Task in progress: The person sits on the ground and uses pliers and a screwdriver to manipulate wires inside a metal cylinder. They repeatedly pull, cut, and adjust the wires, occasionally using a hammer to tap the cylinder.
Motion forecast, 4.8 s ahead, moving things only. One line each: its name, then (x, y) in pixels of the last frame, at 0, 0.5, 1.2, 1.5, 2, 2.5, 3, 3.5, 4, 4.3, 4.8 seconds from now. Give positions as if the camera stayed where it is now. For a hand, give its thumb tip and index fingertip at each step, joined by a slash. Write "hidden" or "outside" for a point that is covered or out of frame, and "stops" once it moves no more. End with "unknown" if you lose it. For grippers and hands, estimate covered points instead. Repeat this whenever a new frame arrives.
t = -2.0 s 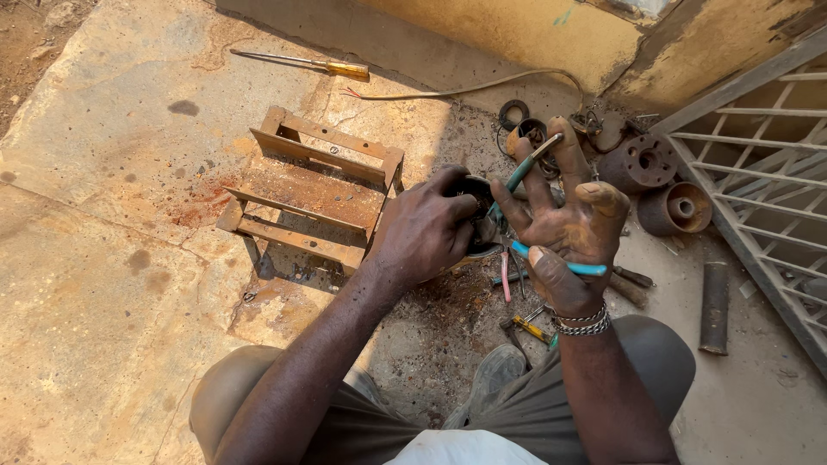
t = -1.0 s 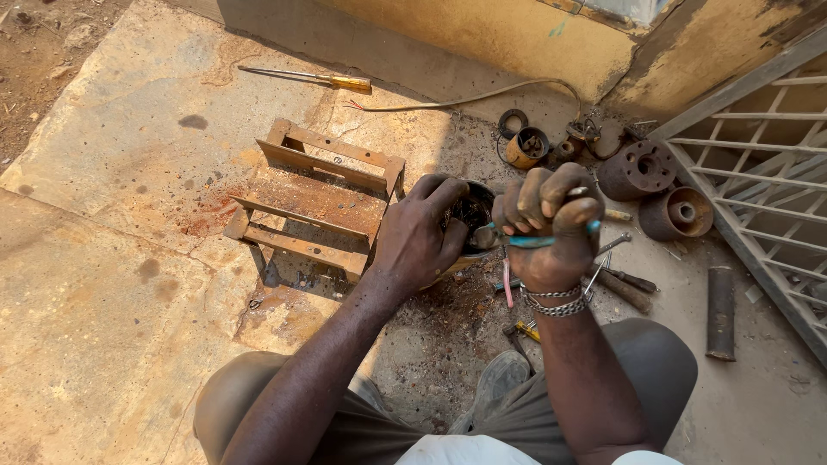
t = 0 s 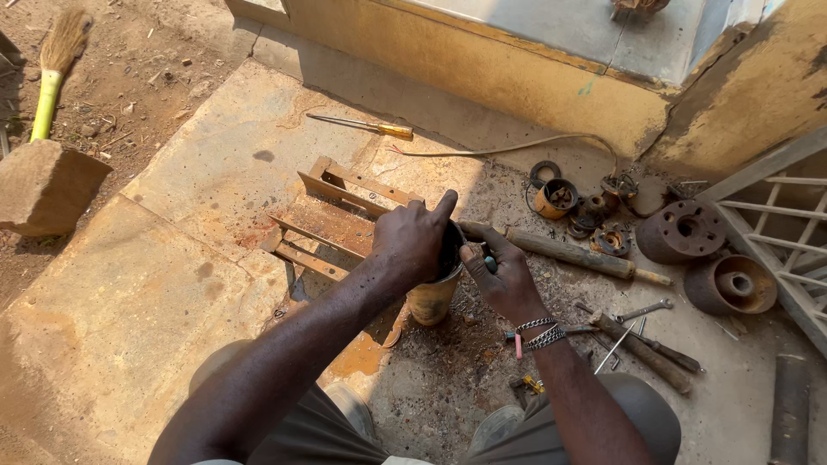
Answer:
metal cylinder with wires inside: (435, 278) (440, 294) (446, 291) (437, 268) (448, 260) (430, 259) (430, 268) (434, 275) (426, 279) (427, 281) (422, 276)
blue-handled pliers: (483, 256) (486, 273) (514, 281) (497, 269) (497, 267) (488, 266) (479, 228) (458, 227) (462, 215) (447, 228) (443, 217)
left hand: (441, 259)/(448, 187) (426, 262)/(434, 203) (425, 252)/(448, 197) (447, 211)/(488, 173) (439, 214)/(446, 192) (424, 266)/(428, 194) (425, 255)/(438, 211) (430, 239)/(428, 211) (436, 234)/(422, 200) (428, 232)/(417, 204) (423, 225)/(417, 201)
right hand: (459, 252)/(461, 226) (468, 265)/(454, 229) (492, 261)/(492, 243) (477, 253)/(478, 227) (453, 275)/(472, 234) (449, 283)/(471, 217) (458, 268)/(451, 204) (453, 227)/(458, 202) (452, 247)/(453, 206) (450, 239)/(448, 206) (442, 228)/(441, 201)

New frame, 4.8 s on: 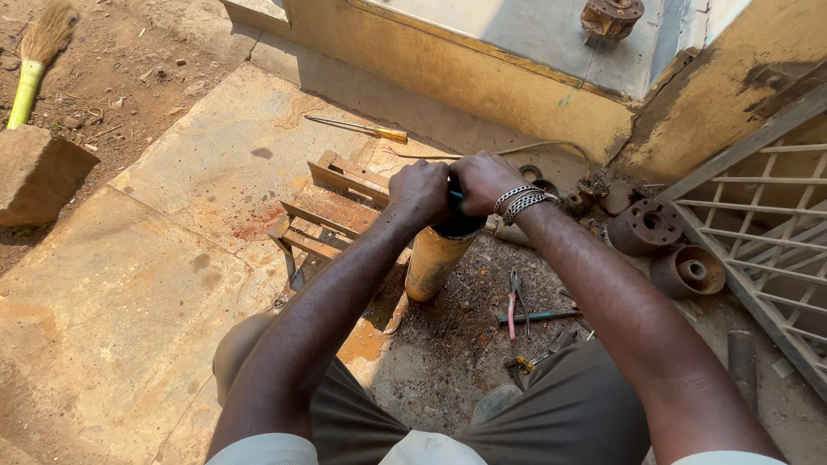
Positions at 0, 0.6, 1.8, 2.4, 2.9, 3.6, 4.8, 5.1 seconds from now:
metal cylinder with wires inside: (439, 249) (438, 250) (463, 255) (465, 257) (466, 259) (465, 258) (454, 260) (447, 218)
blue-handled pliers: (460, 195) (538, 196) (479, 215) (480, 212) (479, 215) hidden (471, 218) (529, 197)
left hand: (442, 202)/(437, 181) (446, 208)/(445, 184) (454, 221)/(459, 186) (451, 227)/(450, 198) (455, 239)/(457, 200) (453, 234)/(454, 204) (450, 241)/(465, 197) (456, 207)/(463, 155)
right hand: (460, 204)/(459, 181) (465, 208)/(477, 193) (475, 223)/(468, 201) (473, 221)/(468, 195) (473, 225)/(464, 194) (470, 219)/(465, 196) (459, 231)/(468, 203) (500, 190)/(501, 161)

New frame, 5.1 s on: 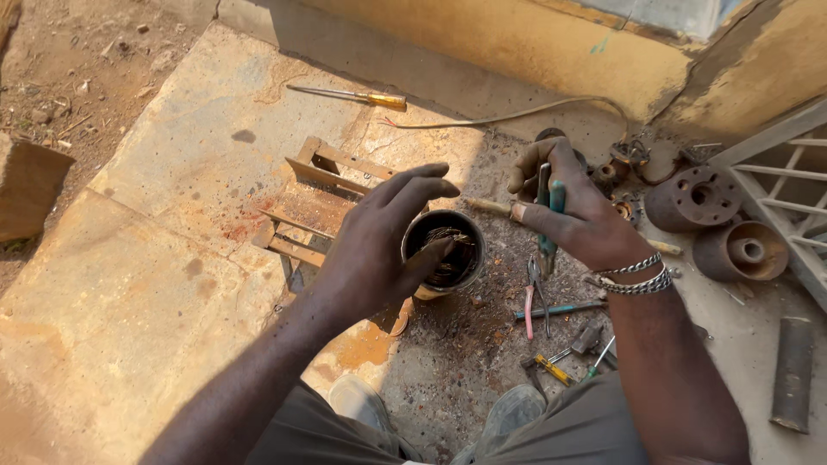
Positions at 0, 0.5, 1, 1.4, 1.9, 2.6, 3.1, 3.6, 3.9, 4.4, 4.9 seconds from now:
metal cylinder with wires inside: (441, 256) (434, 268) (429, 280) (431, 275) (435, 275) (429, 275) (394, 258) (412, 258) (423, 258) (476, 255) (468, 256)
blue-handled pliers: (549, 220) (524, 308) (485, 289) (482, 298) (480, 297) (471, 294) (515, 301) (511, 267) (490, 282) (515, 279) (528, 262)
left hand: (447, 254)/(450, 188) (477, 297)/(496, 271) (509, 174)/(511, 165) (511, 188)/(529, 161) (532, 207)/(544, 171) (501, 204)/(517, 175) (515, 319)/(495, 172) (507, 300)/(500, 237) (443, 271)/(457, 228) (461, 269)/(449, 237) (453, 254)/(443, 229)
right hand: (508, 215)/(511, 165) (490, 312)/(527, 288) (497, 342)/(513, 324) (492, 344)/(505, 327) (489, 328)/(501, 313) (472, 309)/(485, 309) (493, 224)/(510, 181) (541, 259)/(507, 218) (491, 275)/(487, 247) (554, 296)/(547, 262) (491, 245)/(499, 239)

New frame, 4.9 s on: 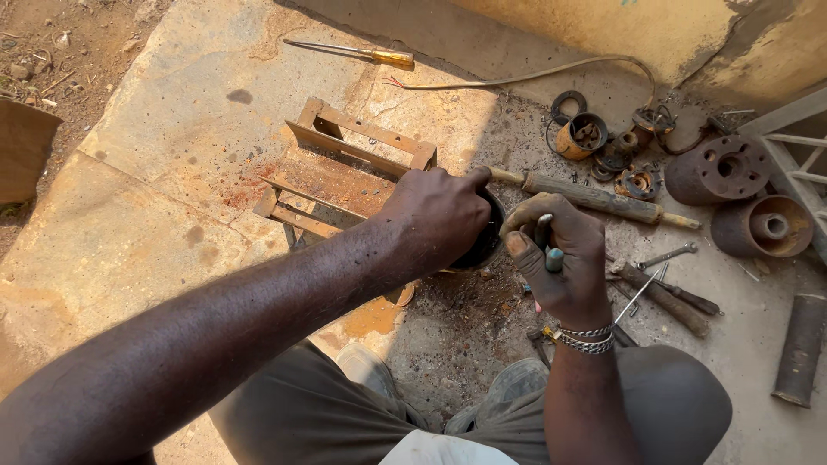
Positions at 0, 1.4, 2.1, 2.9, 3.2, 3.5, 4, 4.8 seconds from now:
metal cylinder with wires inside: (476, 240) (426, 230) (415, 233) (426, 230) (448, 224) (482, 225) (496, 232) (463, 244)
blue-handled pliers: (549, 248) (516, 272) (516, 264) (522, 274) (518, 264) (521, 256) (538, 247) (569, 240)
left hand: (461, 239)/(450, 213) (439, 185)/(451, 158) (439, 195)/(449, 169) (439, 198)/(451, 172) (445, 224)/(456, 217) (465, 248)/(469, 225) (491, 236)/(487, 219) (464, 243)/(491, 195)
right hand: (509, 231)/(516, 224) (504, 262)/(456, 246) (507, 243)/(443, 250) (494, 275)/(465, 253) (504, 254)/(489, 239) (475, 277)/(479, 238) (506, 258)/(489, 226) (559, 245)/(583, 204)

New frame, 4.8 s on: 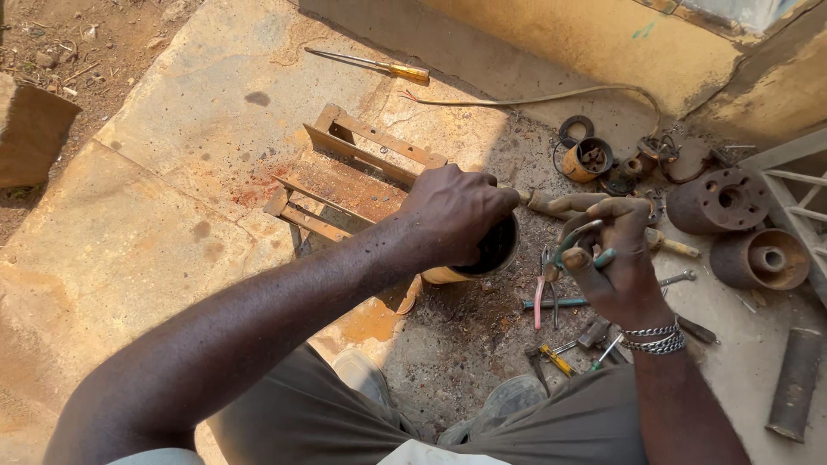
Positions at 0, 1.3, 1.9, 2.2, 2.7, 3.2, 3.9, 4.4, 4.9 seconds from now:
metal cylinder with wires inside: (473, 248) (382, 360) (380, 336) (380, 330) (357, 363) (357, 363) (482, 246) stops
blue-handled pliers: (575, 251) (545, 233) (547, 238) (545, 244) (562, 242) (552, 263) (538, 290) (539, 310) (528, 291)
left hand: (471, 250)/(499, 206) (540, 179)/(554, 156) (531, 187)/(547, 160) (533, 178)/(556, 151) (557, 288)/(546, 154) (554, 252)/(550, 200) (487, 268)/(540, 169) (487, 262)/(528, 184) (476, 261)/(510, 177)
right hand: (565, 254)/(590, 217) (538, 292)/(551, 283) (536, 287)/(547, 278) (536, 294)/(540, 281) (503, 253)/(554, 182) (525, 199)/(515, 191) (492, 293)/(499, 259) (496, 286)/(502, 265) (501, 275)/(503, 261)

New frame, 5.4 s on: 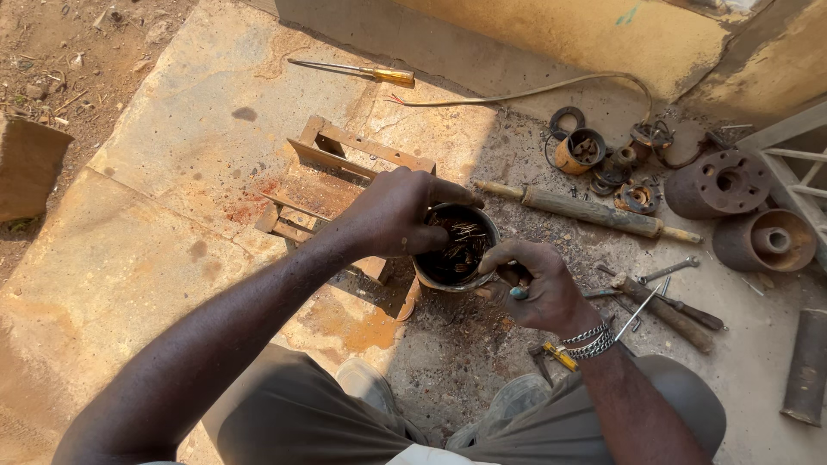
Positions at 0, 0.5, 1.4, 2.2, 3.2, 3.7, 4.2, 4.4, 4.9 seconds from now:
metal cylinder with wires inside: (454, 251) (456, 261) (447, 252) (458, 303) (480, 284) (467, 276) (475, 236) (466, 256) (465, 310)
blue-handled pliers: (517, 284) (511, 276) (591, 285) (610, 290) (610, 290) (610, 290) (610, 290) (610, 290) hidden
left hand: (444, 244)/(477, 197) (461, 245)/(481, 199) (396, 229)/(402, 211) (396, 254)/(448, 230) (484, 270)/(451, 222) (405, 259)/(433, 254) (413, 235)/(438, 212) (418, 235)/(439, 203) (475, 239)/(465, 223)
right hand: (483, 289)/(485, 271) (489, 282)/(482, 260) (533, 301)/(525, 287) (518, 227)/(480, 213) (501, 298)/(511, 231) (496, 252)/(481, 232) (492, 217)/(497, 198) (512, 227)/(500, 208) (526, 246)/(530, 221)

